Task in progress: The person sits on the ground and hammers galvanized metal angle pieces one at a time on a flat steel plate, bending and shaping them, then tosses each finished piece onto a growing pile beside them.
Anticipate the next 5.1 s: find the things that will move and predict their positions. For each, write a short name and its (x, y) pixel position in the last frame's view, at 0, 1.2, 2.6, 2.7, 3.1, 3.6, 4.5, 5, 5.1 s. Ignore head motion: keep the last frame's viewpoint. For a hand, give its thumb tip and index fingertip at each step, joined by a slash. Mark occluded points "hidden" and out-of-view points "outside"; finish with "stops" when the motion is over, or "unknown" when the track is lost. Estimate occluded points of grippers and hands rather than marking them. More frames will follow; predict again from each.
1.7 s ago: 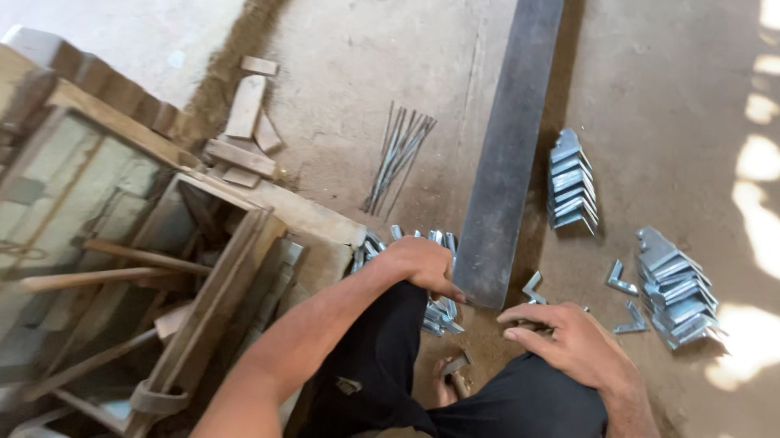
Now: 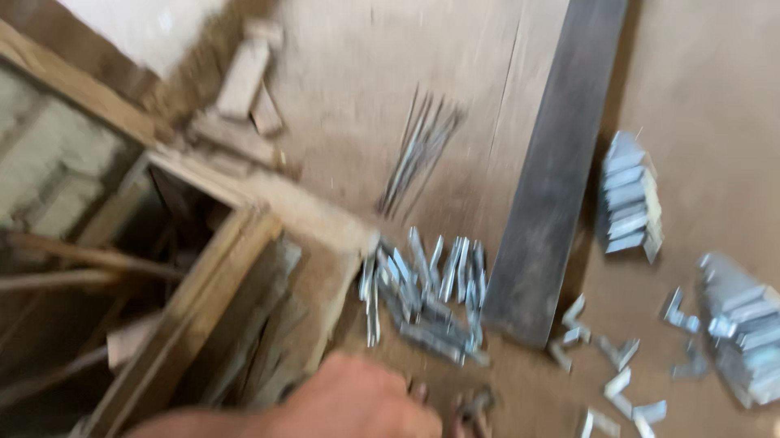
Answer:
galvanized metal angle piece: hidden (474, 353) (476, 396) (470, 376) (470, 371) (474, 400) (472, 369) (467, 388) (463, 384)
left hand: (432, 435)/(418, 430) (468, 346)/(480, 326) (484, 377)/(488, 369) (476, 344)/(481, 354) (474, 334)/(483, 343) (473, 396)/(473, 400) (478, 343)/(483, 347) (481, 368)/(478, 358) (481, 359)/(479, 360)

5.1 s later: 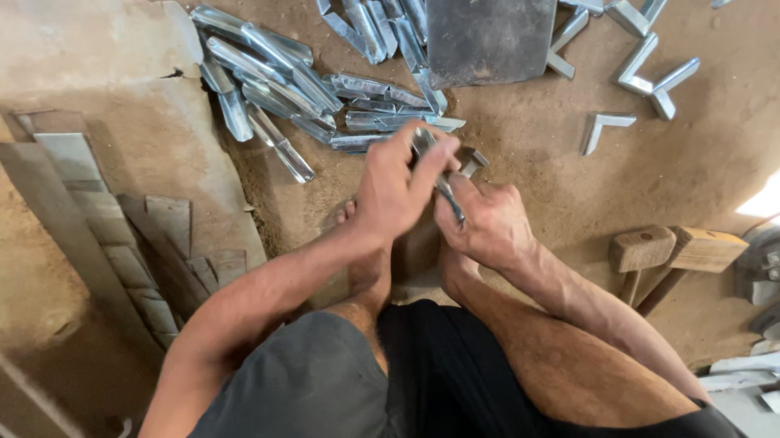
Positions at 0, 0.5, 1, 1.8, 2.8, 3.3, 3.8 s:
steel hammer with wooden handle: (473, 167) (473, 167) (473, 167) (502, 137) (505, 119) (610, 121) (646, 106)
galvanized metal angle piece: (440, 178) (459, 171) (433, 146) (436, 70) (435, 58) (461, 21) hidden
left hand: (454, 137)/(452, 138) (447, 225)/(468, 136) (441, 173)/(410, 100) (443, 94)/(425, 33) (447, 88)/(439, 5) (471, 56)/outside unknown
right hand: (443, 198)/(451, 181) (456, 193)/(452, 202) (481, 222)/(494, 193) (513, 178)/(534, 150) (531, 171)/(545, 143) (582, 177)/(626, 150) (636, 193)/(697, 142)

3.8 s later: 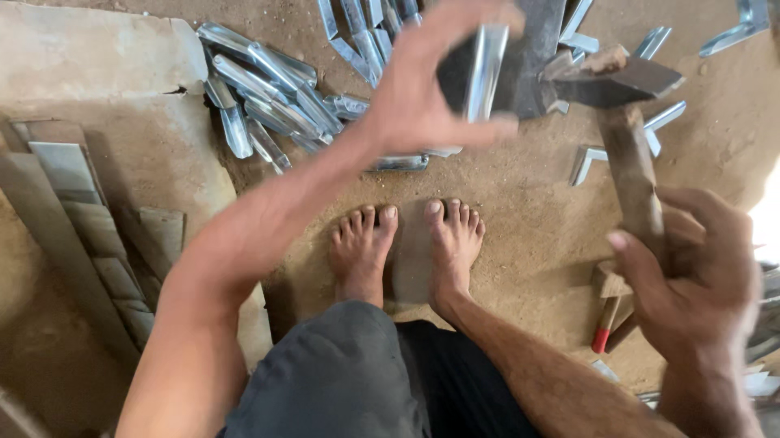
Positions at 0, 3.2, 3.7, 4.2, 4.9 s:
steel hammer with wooden handle: (629, 164) (597, 127) (562, 113) (576, 122) (515, 205)
galvanized metal angle piece: hidden hidden hidden (472, 67) (428, 93)
right hand: (617, 234)/(675, 193) (583, 165)/(619, 150) (569, 173)/(595, 142) (576, 165)/(602, 136) (541, 240)/(566, 225)

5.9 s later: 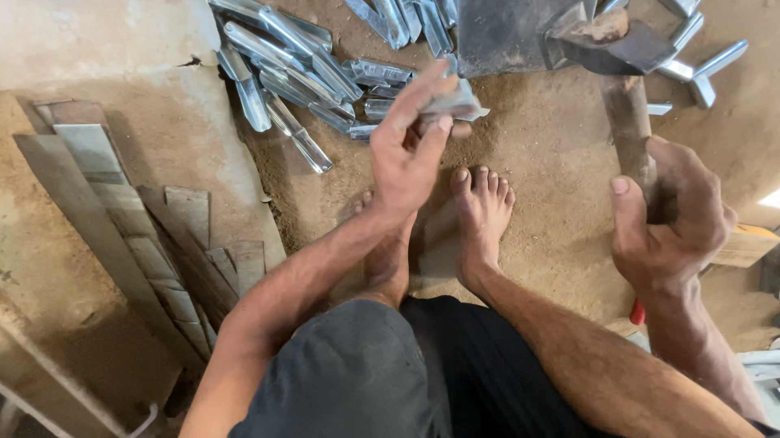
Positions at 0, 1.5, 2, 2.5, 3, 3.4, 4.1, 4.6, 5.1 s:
steel hammer with wooden handle: (626, 116) (495, 198) (495, 198) (495, 198) (495, 194) (495, 191) (539, 117) (534, 112) (535, 121)
galvanized metal angle piece: (367, 16) hidden (481, 161) (489, 145) (504, 175) (465, 128) (465, 60) (463, 50) (467, 31)
right hand: (623, 184)/(656, 154) (523, 217)/(521, 204) (487, 195)/(516, 139) (492, 186)/(516, 173) (496, 203)/(481, 206) (502, 211)/(521, 181) (555, 181)/(580, 144) (562, 175)/(578, 151) (567, 176)/(578, 151)

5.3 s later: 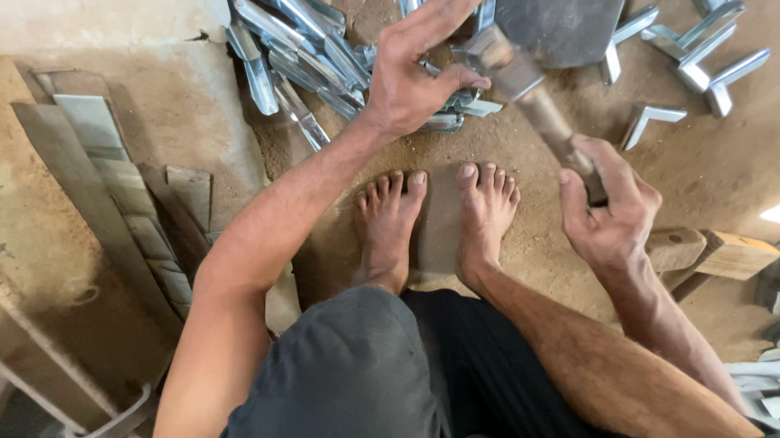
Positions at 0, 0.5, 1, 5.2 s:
steel hammer with wooden handle: (545, 118) (661, 119) (686, 102) (658, 46)
galvanized metal angle piece: (485, 24) (507, 14) outside hidden
left hand: (478, 79)/outside (524, 66)/outside (581, 47)/outside unknown
right hand: (578, 176)/(594, 145) (618, 179)/(675, 146) (668, 207)/(719, 153) (641, 149)/(681, 94)

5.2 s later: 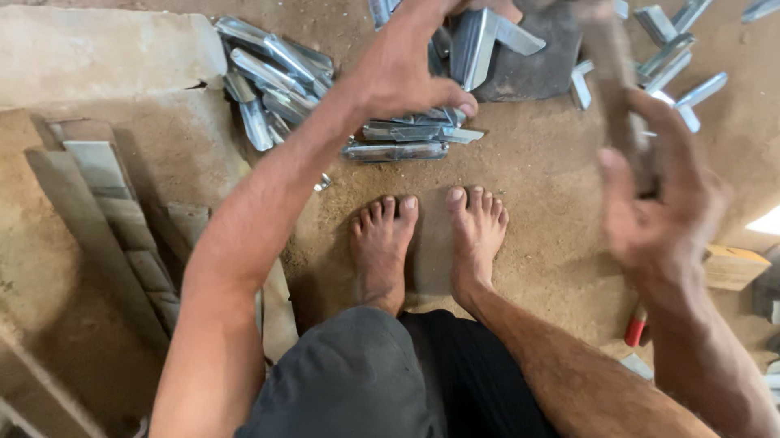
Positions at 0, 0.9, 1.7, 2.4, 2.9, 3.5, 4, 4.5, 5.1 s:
steel hammer with wooden handle: (613, 79) (564, 120) (588, 138) (501, 157) (530, 218) (525, 206) (525, 206) (525, 206) hidden
galvanized metal angle piece: hidden (451, 87) (434, 123) (446, 83) (396, 110) (709, 114) stops
galvanized metal angle piece: hidden (390, 45) (390, 45) (390, 45) (390, 45) (390, 45) (344, 44) (491, 176) (494, 191)
right hand: (612, 169)/(641, 120) (578, 213)/(605, 185) (608, 207)/(634, 172) (553, 200)/(562, 167) (548, 240)/(565, 222) (535, 216)/(539, 202) (524, 206)/(538, 183) (492, 200)/(507, 168) (484, 212)/(489, 198)

